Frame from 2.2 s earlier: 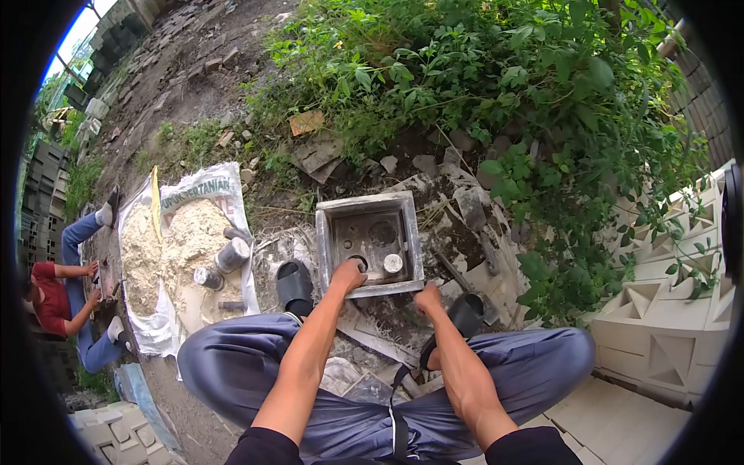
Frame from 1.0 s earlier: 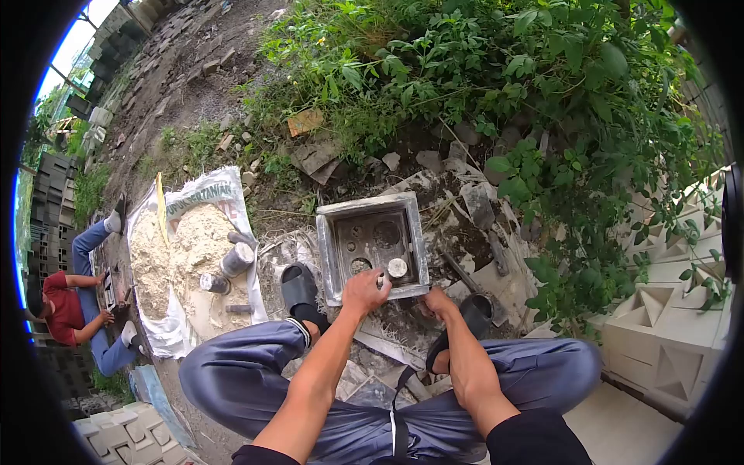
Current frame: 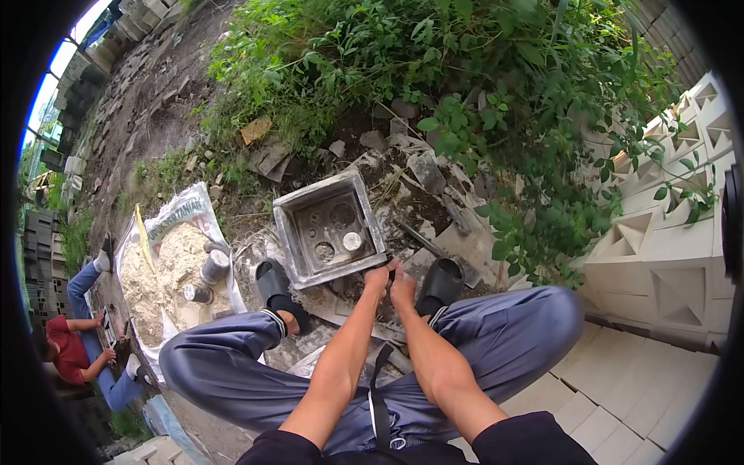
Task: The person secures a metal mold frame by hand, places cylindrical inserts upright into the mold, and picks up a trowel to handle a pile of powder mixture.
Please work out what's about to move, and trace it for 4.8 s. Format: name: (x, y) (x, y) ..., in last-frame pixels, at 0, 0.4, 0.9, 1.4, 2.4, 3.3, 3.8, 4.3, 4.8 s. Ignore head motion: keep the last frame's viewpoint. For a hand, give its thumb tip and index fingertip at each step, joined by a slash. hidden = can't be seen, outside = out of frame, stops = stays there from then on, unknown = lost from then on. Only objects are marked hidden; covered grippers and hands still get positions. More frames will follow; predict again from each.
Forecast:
left hand: (396, 256)/(390, 266) (402, 255)/(383, 264) (399, 259)/(388, 270) (387, 261)/(380, 267) (387, 263)/(397, 263) (385, 264)/(395, 256) (379, 267)/(386, 265) (398, 254)/(391, 268) (404, 254)/(391, 268)
right hand: (399, 265)/(393, 273) (399, 264)/(393, 278) (402, 263)/(386, 273) (390, 274)/(400, 266) (402, 266)/(395, 269) (407, 266)/(394, 271) (385, 273)/(397, 264) (389, 263)/(394, 270) (379, 274)/(390, 272)

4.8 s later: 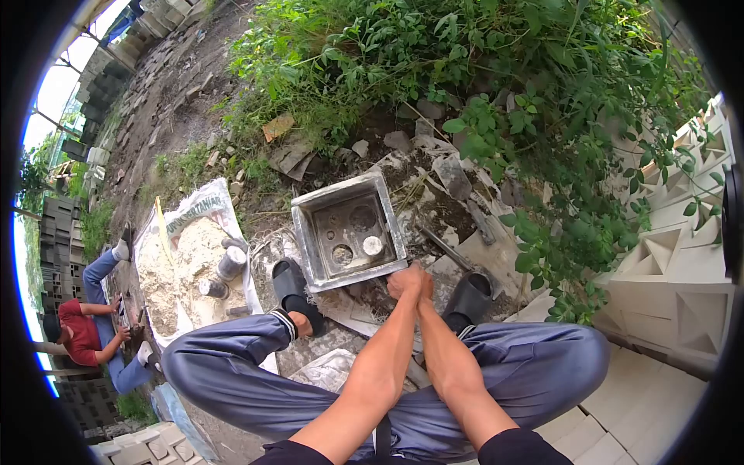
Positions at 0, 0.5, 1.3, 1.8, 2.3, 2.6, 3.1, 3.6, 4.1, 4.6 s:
square metal mold frame: (348, 231) (341, 235) (343, 229) (348, 232) (348, 233) (348, 233) (348, 233) (348, 233) (349, 233) (319, 234)
large cylindrical insert: (231, 262) (231, 262) (231, 262) (231, 262) (231, 262) (229, 269) (236, 234) (357, 196) (376, 194) (359, 197)
left hand: (424, 262)/(411, 275) (298, 245)/(290, 249) (303, 247)/(297, 246) (313, 249)/(305, 251) (238, 269)/(231, 255) (235, 265)/(230, 246) (235, 241)/(212, 222) (337, 180)/(326, 165) (320, 250)/(313, 250) (330, 215)/(332, 211)
right hand: (399, 280)/(410, 279) (404, 225)/(417, 216) (391, 221)/(393, 205) (392, 225)/(396, 207) (288, 233)/(284, 223) (275, 252)/(268, 245) (270, 250)/(266, 222) (338, 210)/(353, 181) (366, 196)/(372, 187) (349, 192)/(349, 192)

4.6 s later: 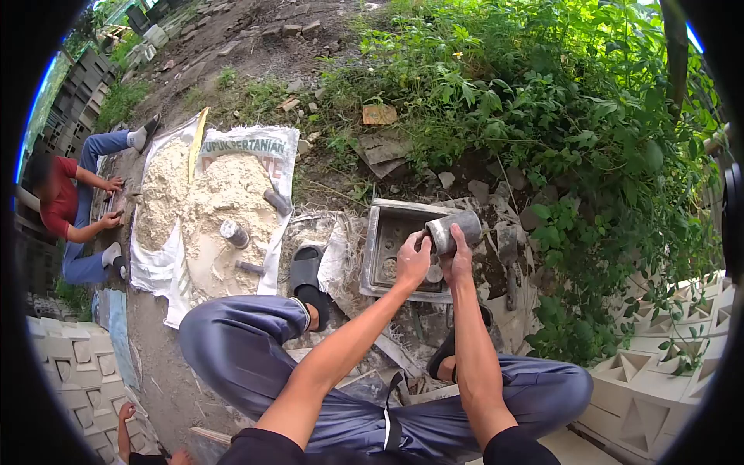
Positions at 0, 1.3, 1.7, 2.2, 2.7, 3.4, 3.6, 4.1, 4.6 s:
square metal mold frame: (401, 244) (411, 248) (412, 249) (413, 250) (415, 251) (412, 252) (412, 252) (365, 267) (353, 271)
large cylindrical insert: (453, 231) (425, 235) (423, 236) (425, 235) (443, 224) (478, 250) (474, 249) (431, 238) (433, 237)
left hand: (424, 235)/(421, 230) (374, 247)/(364, 243) (374, 246)/(363, 242) (375, 247)/(363, 243) (377, 247)/(363, 238) (377, 250)/(362, 236) (375, 245)/(364, 232) (327, 279)/(321, 269) (317, 278)/(311, 269)
right hand: (456, 226)/(449, 223) (422, 250)/(432, 216) (417, 247)/(437, 219) (417, 246)/(437, 218) (435, 231)/(465, 206) (471, 261)/(487, 237) (467, 256)/(489, 237) (433, 254)/(441, 221) (392, 274)/(405, 270)

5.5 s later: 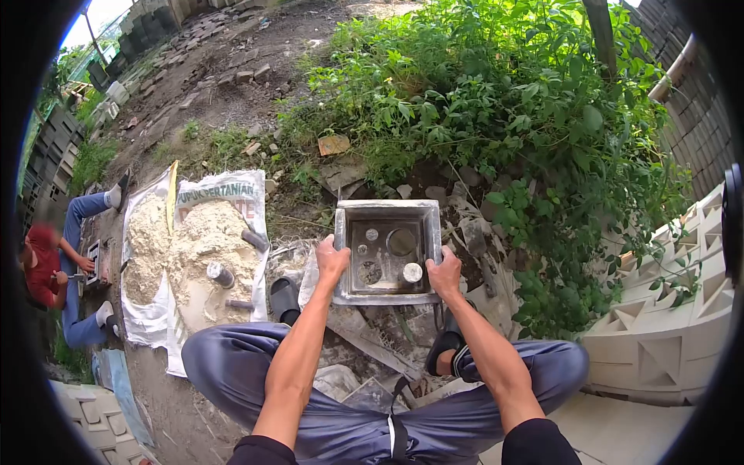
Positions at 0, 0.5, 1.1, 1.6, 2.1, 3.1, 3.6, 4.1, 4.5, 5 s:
medium cylindrical insert: (220, 274) (220, 274) (220, 274) (220, 274) (216, 268) (311, 210) (360, 246) (319, 250) (323, 268) hidden
small dark cylindrical insert: (255, 241) (255, 241) (255, 241) (255, 241) (255, 241) (400, 204) (451, 268) (452, 260) stops
thin dark cylindrical insert: (239, 305) (239, 305) (239, 305) (239, 305) (239, 287) (418, 204) (444, 231) (463, 252) (464, 257) (464, 263)
left hand: (344, 249)/(340, 245) (351, 250)/(347, 244) (352, 265)/(344, 261) (216, 249)/(212, 232) (225, 272)/(207, 258) (319, 232)/(314, 190) (371, 265)/(357, 230) (335, 262)/(311, 236) (334, 276)/(311, 257) (346, 260)/(334, 251)
right hand: (431, 261)/(436, 256) (435, 258)/(440, 254) (434, 236)/(444, 230) (259, 270)/(259, 265) (246, 294)/(247, 284) (412, 223)/(423, 217) (448, 283)/(459, 277) (453, 265)/(461, 260) (417, 258)/(436, 241) (398, 260)/(418, 240)

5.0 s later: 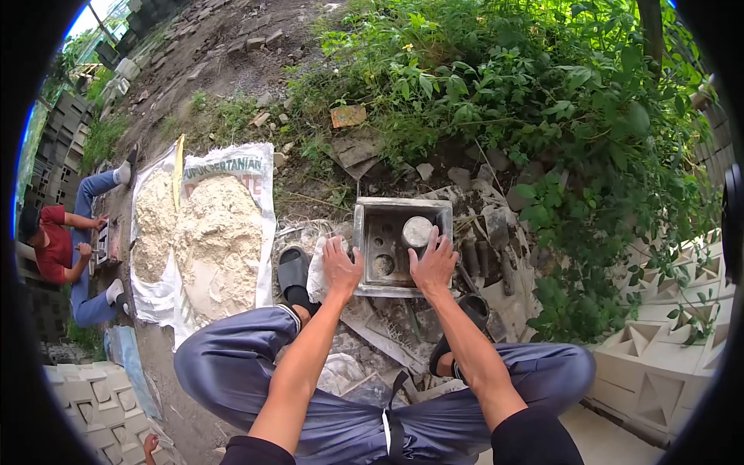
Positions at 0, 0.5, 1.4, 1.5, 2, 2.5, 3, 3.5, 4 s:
square metal mold frame: (402, 246) (402, 246) (403, 248) (403, 247) (404, 246) (415, 244) stops
medium cylindrical insert: hidden hidden hidden hidden hidden hidden (338, 251) (353, 270) (359, 274)
left hand: (354, 250)/(341, 239) (366, 254)/(341, 244) (350, 242)/(330, 234) (365, 240)/(348, 236) (365, 251)/(354, 249) (380, 237)/(366, 249) (342, 264)/(332, 240) (356, 282)/(361, 256) (361, 281)/(366, 255)
right hand: (411, 252)/(436, 232) (417, 250)/(445, 229) (441, 263)/(442, 259) (441, 263)/(440, 256) (445, 257)/(446, 239) (381, 256)/(394, 243) (372, 276)/(382, 264) (383, 278)/(392, 263) (391, 277)/(399, 262)

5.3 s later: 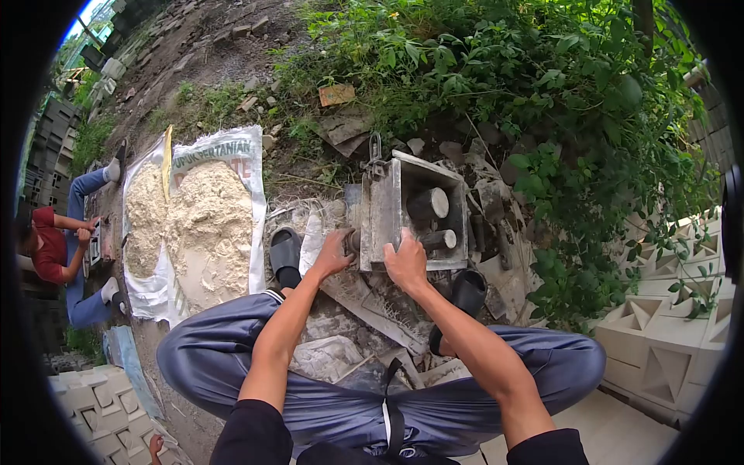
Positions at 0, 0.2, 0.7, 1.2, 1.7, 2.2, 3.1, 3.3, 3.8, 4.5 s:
square metal mold frame: (413, 214) (405, 214) (394, 214) (400, 213) (422, 212) (440, 213) stops
medium cylindrical insert: (351, 243) (356, 242) (360, 244) (363, 242) (358, 253) (369, 246) (387, 234) stops
left hand: (351, 254)/(352, 229) (341, 252)/(341, 222) (362, 256)/(360, 227) (357, 253)/(365, 223) (369, 261)/(371, 233) (364, 259)/(364, 249) (369, 254)/(370, 247) (369, 254)/(370, 247) (373, 245)/(373, 236) (373, 255)/(374, 243)

